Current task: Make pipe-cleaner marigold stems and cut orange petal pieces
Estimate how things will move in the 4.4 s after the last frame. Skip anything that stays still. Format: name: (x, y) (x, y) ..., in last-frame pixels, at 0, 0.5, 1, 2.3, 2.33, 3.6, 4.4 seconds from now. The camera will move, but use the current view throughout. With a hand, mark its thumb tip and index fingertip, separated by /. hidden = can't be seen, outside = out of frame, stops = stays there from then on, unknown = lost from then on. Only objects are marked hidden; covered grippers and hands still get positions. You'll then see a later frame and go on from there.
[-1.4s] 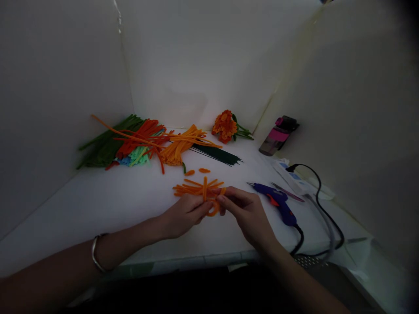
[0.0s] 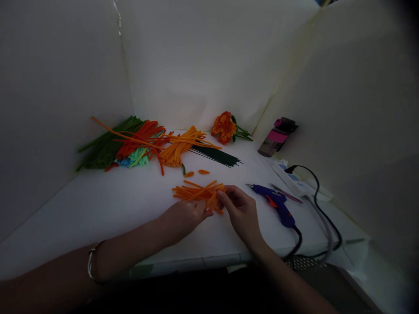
left hand: (214, 213)/(202, 213) (213, 213)/(203, 214) (211, 194)/(209, 208) (206, 197)/(210, 198) (206, 197)/(210, 198) (211, 204)/(210, 208) (211, 205)/(214, 208)
right hand: (219, 192)/(219, 194) (220, 191)/(220, 196) (228, 194)/(226, 193) (220, 206)/(214, 203) (220, 206)/(214, 204) (214, 211)/(212, 204) (220, 210)/(217, 210)

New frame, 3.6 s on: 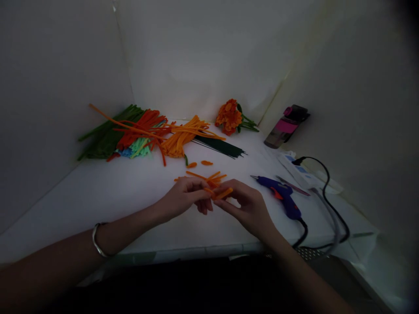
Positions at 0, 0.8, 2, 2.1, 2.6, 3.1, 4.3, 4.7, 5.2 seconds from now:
short orange pipe cleaner: (219, 194) (221, 198) (219, 202) (219, 201) (217, 201) (217, 196) (213, 206) (214, 204) (216, 203)
left hand: (214, 195)/(213, 199) (214, 196)/(217, 199) (212, 194)/(207, 197) (214, 193)/(210, 197) (214, 197)/(208, 199) (208, 207)/(208, 217) (219, 198)/(209, 205) (219, 193)/(208, 203) (217, 190)/(213, 202)
right hand: (217, 201)/(215, 194) (223, 201)/(220, 201) (220, 199)/(216, 196) (221, 199)/(216, 196) (221, 201)/(216, 199) (214, 199)/(219, 208) (218, 203)/(213, 201) (222, 202)/(215, 201) (223, 203)/(216, 197)

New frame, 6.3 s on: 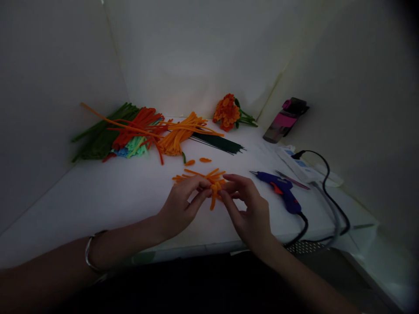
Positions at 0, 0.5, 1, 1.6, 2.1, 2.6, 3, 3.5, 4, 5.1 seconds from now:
short orange pipe cleaner: (215, 193) (215, 194) (215, 199) (212, 194) (214, 194) (213, 193) (215, 190) (212, 203) (213, 186) (214, 189)
left hand: (211, 190)/(214, 194) (211, 191)/(213, 197) (214, 196)/(213, 201) (219, 204)/(215, 202) (218, 199)/(211, 204) (216, 198)/(211, 203) (217, 192)/(213, 199) (217, 192)/(221, 197) (207, 178)/(208, 182) (210, 185)/(212, 188)
right hand: (224, 192)/(222, 182) (223, 194)/(217, 194) (221, 192)/(219, 189) (216, 198)/(213, 197) (220, 190)/(220, 193) (217, 192)/(217, 194) (219, 185)/(220, 189) (220, 187)/(218, 188) (218, 194)/(218, 187) (219, 193)/(216, 197)

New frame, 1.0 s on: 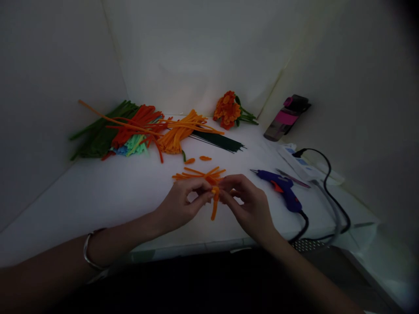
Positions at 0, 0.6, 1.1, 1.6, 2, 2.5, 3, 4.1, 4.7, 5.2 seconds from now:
short orange pipe cleaner: (215, 197) (212, 193) (215, 192) (213, 191) (216, 189) (213, 201) (213, 184) (215, 187) (217, 190) (217, 199)
left hand: (214, 194)/(213, 199) (219, 202)/(215, 201) (218, 198)/(211, 203) (216, 196)/(211, 202) (217, 191)/(213, 197) (217, 191)/(222, 195) (207, 176)/(208, 181) (211, 183)/(212, 187) (215, 191)/(211, 204) (218, 196)/(215, 211)
right hand: (221, 191)/(219, 187) (216, 196)/(213, 195) (220, 188)/(221, 192) (217, 190)/(217, 193) (219, 183)/(220, 187) (220, 186)/(219, 186) (218, 193)/(218, 185) (219, 192)/(216, 196) (221, 189)/(220, 193) (219, 194)/(217, 191)

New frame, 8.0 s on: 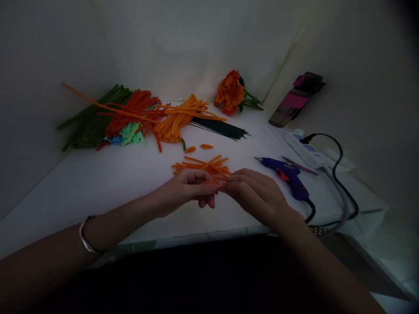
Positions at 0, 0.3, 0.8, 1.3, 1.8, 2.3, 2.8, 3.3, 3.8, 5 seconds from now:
short orange pipe cleaner: (213, 183) (210, 183) (216, 174) (210, 181) (213, 180) (216, 181) (216, 186) (214, 181) (212, 176) (210, 184)
left hand: (223, 186)/(217, 194) (221, 189)/(213, 191) (221, 189)/(218, 181) (218, 187)/(210, 191) (216, 195)/(213, 187) (214, 190)/(214, 181) (214, 194)/(216, 186) (214, 191)/(213, 179) (207, 171)/(200, 179) (213, 188)/(205, 190)
right hand: (229, 189)/(224, 193) (222, 189)/(224, 193) (229, 181)/(225, 186) (221, 187)/(220, 191) (222, 185)/(225, 192) (222, 188)/(223, 190) (222, 187)/(224, 198) (223, 185)/(226, 196) (225, 180)/(220, 178) (217, 187)/(213, 191)

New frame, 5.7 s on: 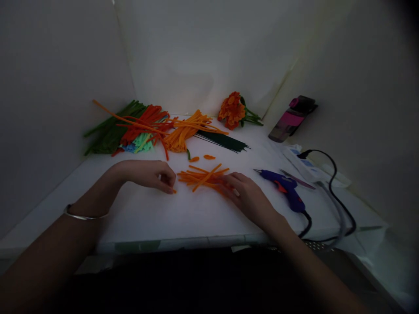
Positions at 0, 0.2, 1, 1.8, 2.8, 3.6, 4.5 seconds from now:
short orange pipe cleaner: (173, 190) (162, 189) stops
left hand: (175, 193)/(167, 193) (183, 177)/(174, 179) (211, 176)/(211, 184) (217, 196)/(204, 207) (220, 197)/(207, 205) (217, 184)/(216, 194) (215, 188)/(212, 194)
right hand: (222, 187)/(215, 181) (215, 192)/(202, 181) (216, 194)/(207, 187) (215, 189)/(215, 186) (220, 181)/(220, 188) (229, 178)/(225, 179) (226, 181)/(225, 181)

